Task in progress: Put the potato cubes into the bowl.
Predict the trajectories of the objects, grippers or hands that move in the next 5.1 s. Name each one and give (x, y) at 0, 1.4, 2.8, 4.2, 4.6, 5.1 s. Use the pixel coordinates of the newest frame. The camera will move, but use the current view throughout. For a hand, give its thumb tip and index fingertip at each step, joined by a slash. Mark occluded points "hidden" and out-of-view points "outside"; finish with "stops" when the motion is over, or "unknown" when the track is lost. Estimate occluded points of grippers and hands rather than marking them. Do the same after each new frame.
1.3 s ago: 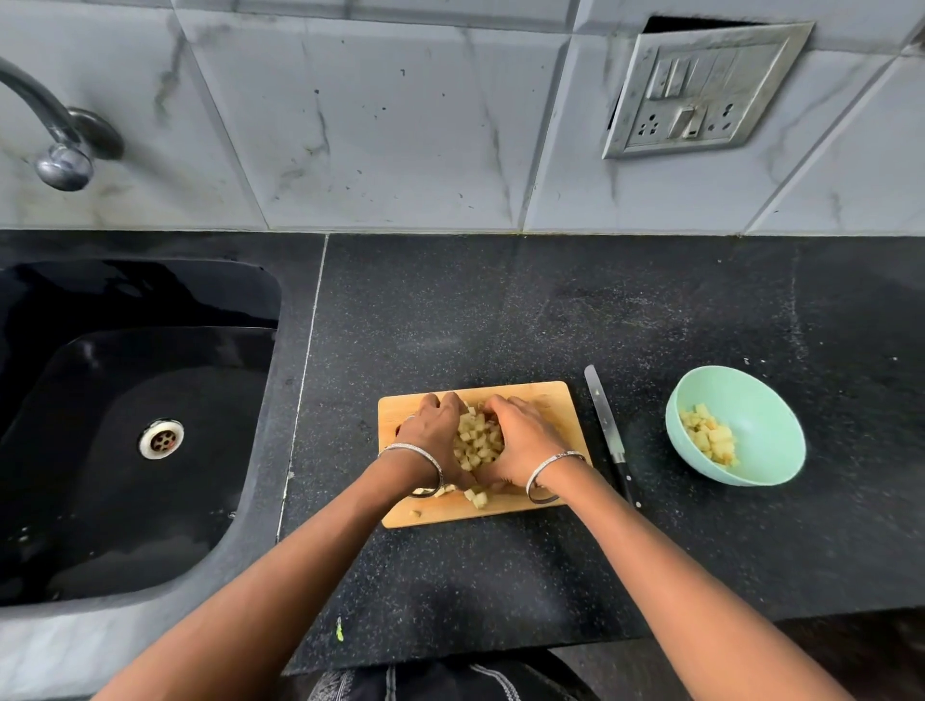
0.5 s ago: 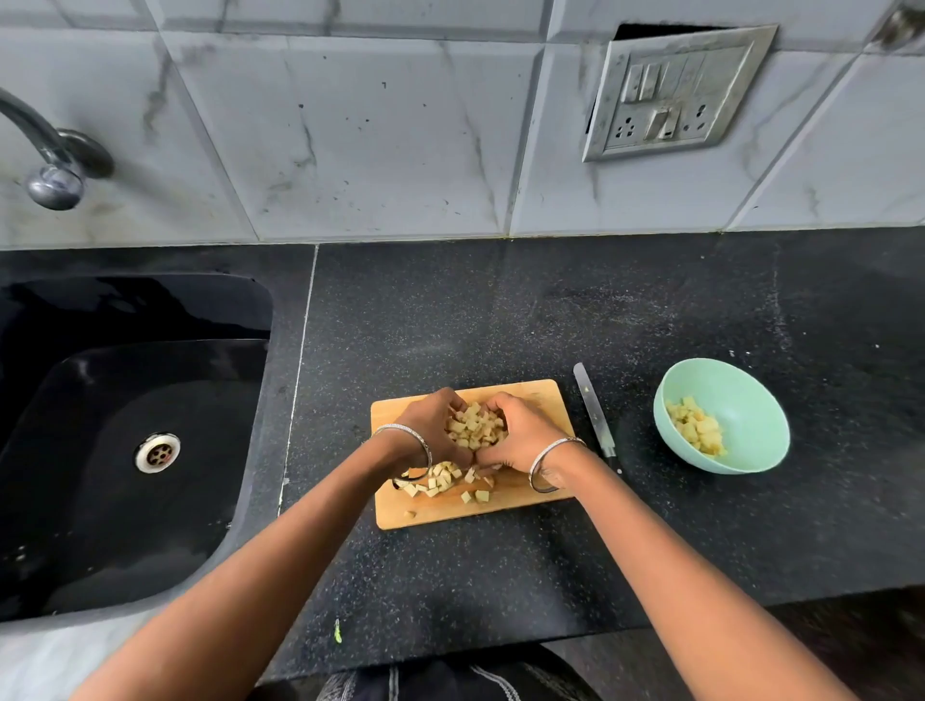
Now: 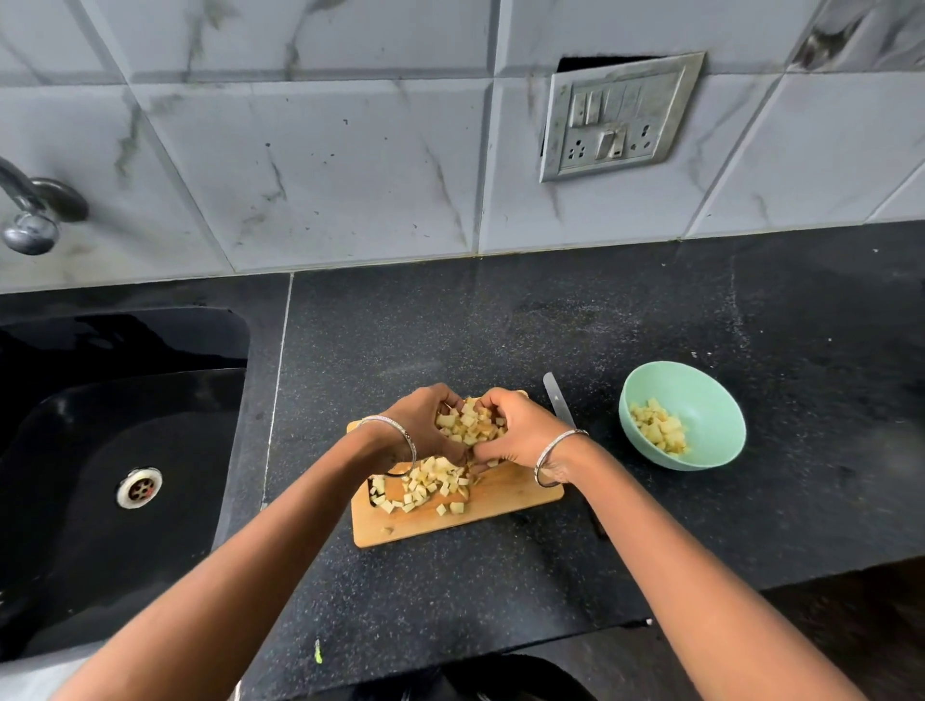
diced potato cubes: (470, 422) (685, 428) (400, 483) (441, 471) (440, 474) (447, 464)
left hand: (463, 459)/(464, 409) (687, 386)/(694, 376) (390, 500)/(376, 445) (422, 470)/(422, 457) (411, 530)/(397, 450) (444, 485)/(428, 434)
right hand: (471, 458)/(471, 414) (721, 395)/(702, 390) (417, 482)/(420, 466) (436, 495)/(446, 441) (451, 524)/(468, 430) (446, 514)/(449, 433)

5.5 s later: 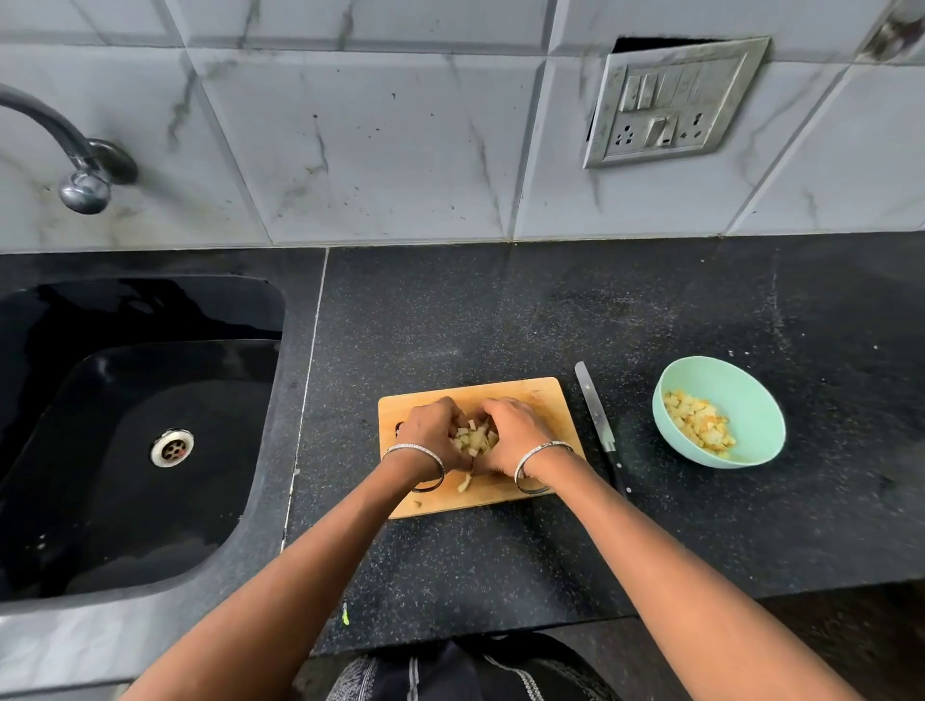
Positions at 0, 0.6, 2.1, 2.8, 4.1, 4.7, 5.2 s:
diced potato cubes: (473, 438) (489, 420) (713, 421) (478, 444) (477, 464) (474, 447) (483, 455)
left hand: (476, 462)/(461, 422) (487, 451)/(491, 419) (705, 370)/(716, 355) (400, 447)/(410, 430) (428, 443)/(417, 451) (424, 429)/(433, 425) (397, 451)/(404, 442)
right hand: (465, 466)/(475, 416) (498, 450)/(491, 424) (739, 388)/(733, 384) (476, 435)/(488, 401) (462, 459)/(467, 450) (465, 477)/(463, 474) (466, 472)/(475, 407)

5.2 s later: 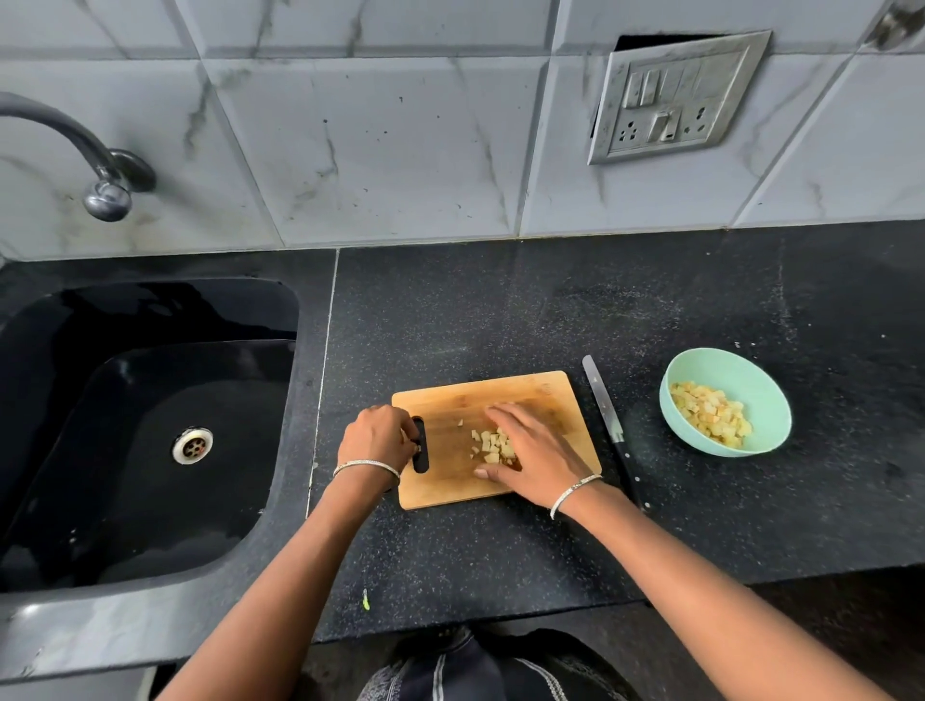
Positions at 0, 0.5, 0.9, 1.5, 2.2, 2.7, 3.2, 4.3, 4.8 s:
diced potato cubes: (494, 447) (484, 445) (506, 448) (499, 440) (520, 414) (686, 370) (711, 412) stops
left hand: (411, 444)/(418, 436) (438, 439)/(436, 442) (478, 474)/(463, 422) (502, 459)/(492, 431) (523, 438)/(521, 416) (687, 388)/(688, 373) (715, 371)/(729, 368) (476, 453)/(472, 446) (481, 450)/(479, 453)
right hand: (478, 463)/(486, 400) (482, 454)/(482, 453) (511, 479)/(526, 417) (495, 464)/(498, 428) (532, 433)/(530, 416) (701, 393)/(697, 376) (756, 388)/(728, 375) (500, 451)/(483, 433) (539, 496)/(507, 450)

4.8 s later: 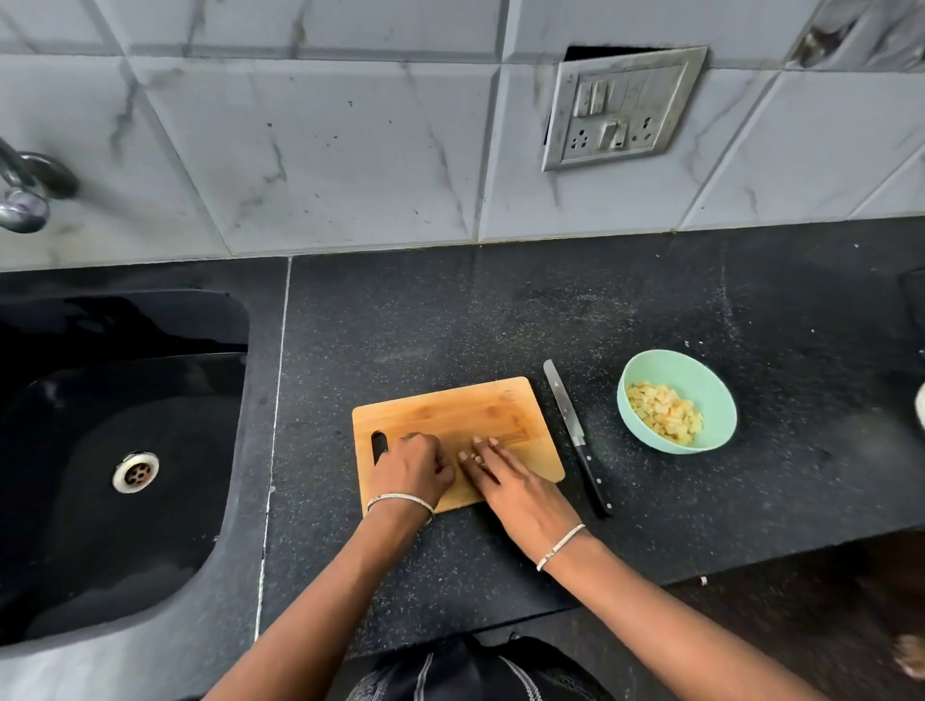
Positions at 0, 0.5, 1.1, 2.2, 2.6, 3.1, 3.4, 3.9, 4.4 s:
left hand: (447, 463)/(445, 467) (432, 456)/(426, 456) (428, 457)/(429, 455) (427, 440)/(440, 435) (418, 446)/(431, 440) (415, 438)/(424, 432) (419, 439)/(420, 433) (430, 429)/(430, 423) (486, 402)/(487, 397)
right hand: (505, 506)/(473, 462) (499, 501)/(490, 481) (565, 413)/(568, 401) (483, 479)/(472, 461) (498, 495)/(480, 492) (500, 496)/(472, 486) (503, 504)/(486, 499) (516, 489)/(512, 486) (694, 413)/(676, 412)

